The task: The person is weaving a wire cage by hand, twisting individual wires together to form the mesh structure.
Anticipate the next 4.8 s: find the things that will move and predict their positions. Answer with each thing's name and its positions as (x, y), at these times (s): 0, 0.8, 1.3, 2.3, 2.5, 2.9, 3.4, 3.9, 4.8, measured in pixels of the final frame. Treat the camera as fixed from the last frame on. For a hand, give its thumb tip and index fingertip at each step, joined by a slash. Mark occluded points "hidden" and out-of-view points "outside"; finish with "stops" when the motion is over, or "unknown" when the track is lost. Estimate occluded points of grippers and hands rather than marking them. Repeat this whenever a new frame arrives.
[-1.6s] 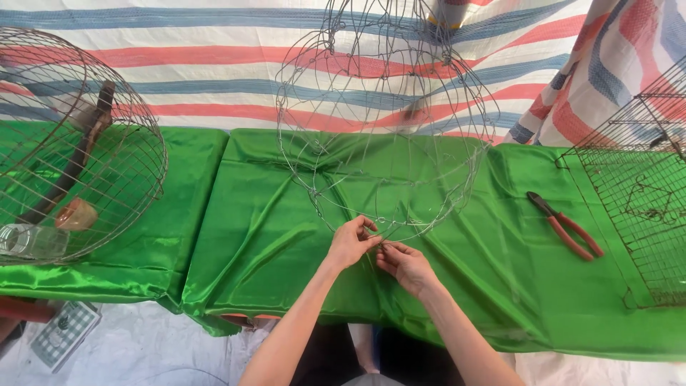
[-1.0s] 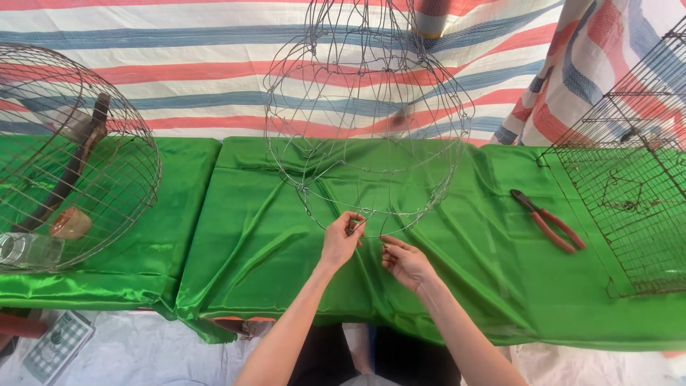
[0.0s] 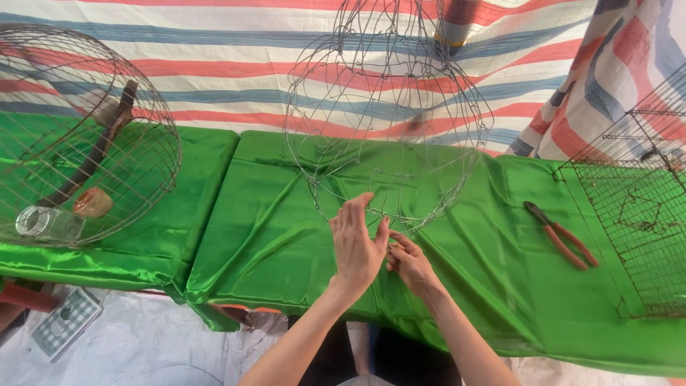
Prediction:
unfinished silver wire cage: (388, 124) (385, 125) (385, 124) (388, 118) (385, 117) (384, 113) (387, 113) (387, 115) (380, 110)
left hand: (384, 220)/(368, 196) (393, 218)/(362, 213) (392, 217)/(363, 211) (390, 211)/(378, 214) (385, 201)/(374, 209) (388, 204)/(376, 211) (390, 203)/(376, 211) (388, 200)/(373, 210) (377, 207)/(345, 190)
right hand: (390, 250)/(385, 231) (390, 248)/(385, 230) (394, 249)/(388, 229) (389, 221)/(396, 215) (385, 212)/(386, 212) (398, 219)/(398, 217) (407, 221)/(403, 213) (410, 218)/(445, 194) (404, 216)/(450, 178)

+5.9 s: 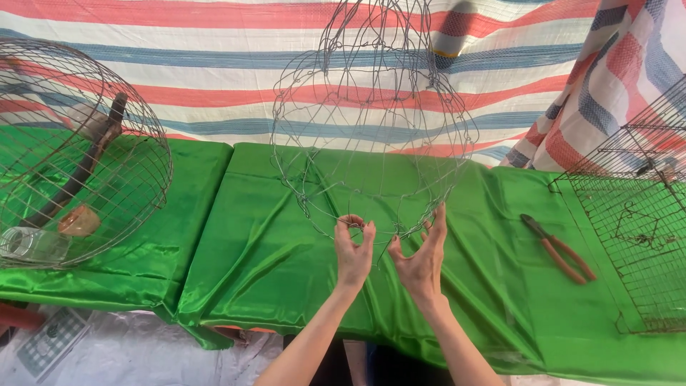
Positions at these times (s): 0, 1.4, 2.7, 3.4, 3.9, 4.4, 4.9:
unfinished silver wire cage: (374, 129) (374, 130) (369, 113) stops
left hand: (372, 220)/(365, 221) (371, 227)/(363, 224) (373, 230)/(377, 217) (372, 229)/(374, 218) (368, 235)/(369, 223) stops
right hand: (397, 239)/(444, 201) (391, 239)/(441, 202) (394, 200)/(445, 160) (389, 193)/(449, 151) (448, 217)/(452, 202) (424, 208)/(440, 185) (420, 204)/(427, 196)

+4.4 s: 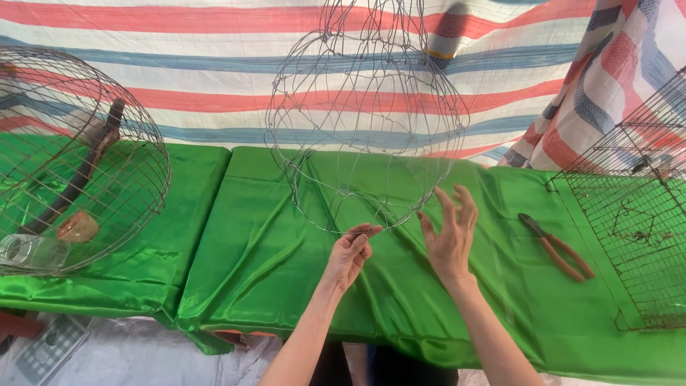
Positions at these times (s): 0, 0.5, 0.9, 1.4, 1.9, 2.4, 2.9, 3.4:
left hand: (366, 237)/(367, 225) (367, 237)/(367, 229) (368, 240)/(369, 231) (368, 247)/(368, 236) stops
right hand: (421, 209)/(436, 187) (416, 205)/(423, 197) (416, 219)/(432, 198) (406, 219)/(403, 200) (411, 217)/(410, 215) (411, 221)/(410, 211) stops

